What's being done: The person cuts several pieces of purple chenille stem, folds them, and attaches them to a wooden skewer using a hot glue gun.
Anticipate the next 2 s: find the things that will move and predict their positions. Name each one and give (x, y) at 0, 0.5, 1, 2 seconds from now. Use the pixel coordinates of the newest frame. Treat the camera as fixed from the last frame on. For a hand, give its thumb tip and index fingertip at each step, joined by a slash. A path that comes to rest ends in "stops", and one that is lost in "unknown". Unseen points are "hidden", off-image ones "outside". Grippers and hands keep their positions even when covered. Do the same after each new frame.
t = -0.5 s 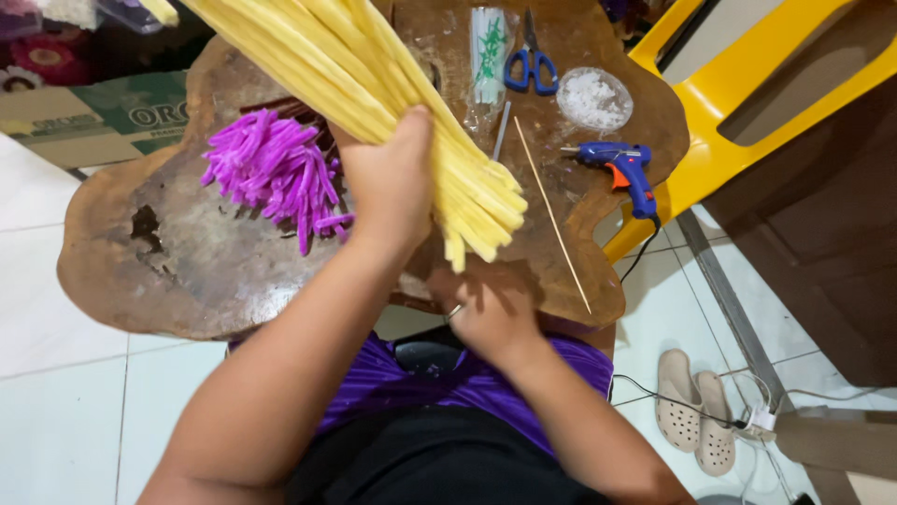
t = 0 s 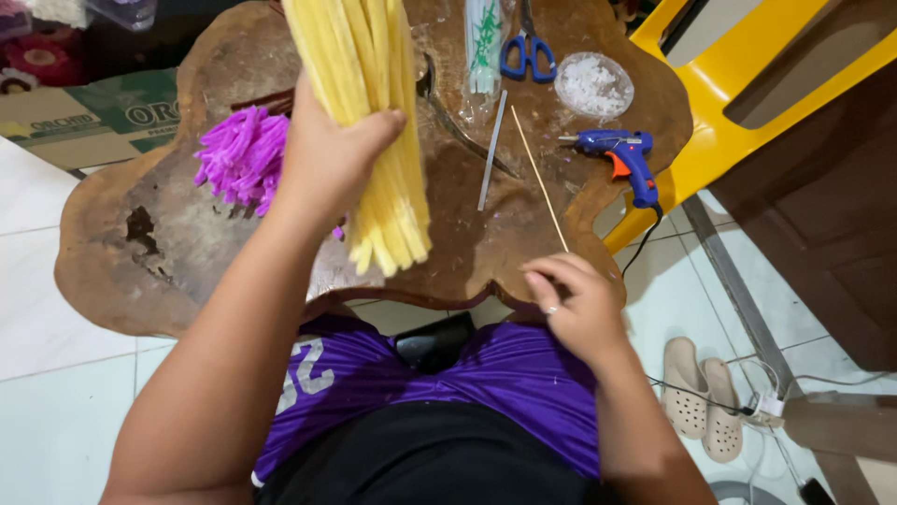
bundle of yellow chenille stems: (359, 84) (402, 57) (396, 77) (402, 72)
left hand: (402, 119)/(356, 62) (402, 121)/(378, 85) (403, 161)/(398, 129) (415, 168)/(409, 133)
right hand: (530, 275)/(523, 268) (521, 282)/(515, 276) (473, 140)/(472, 121) (435, 134)/(445, 121)

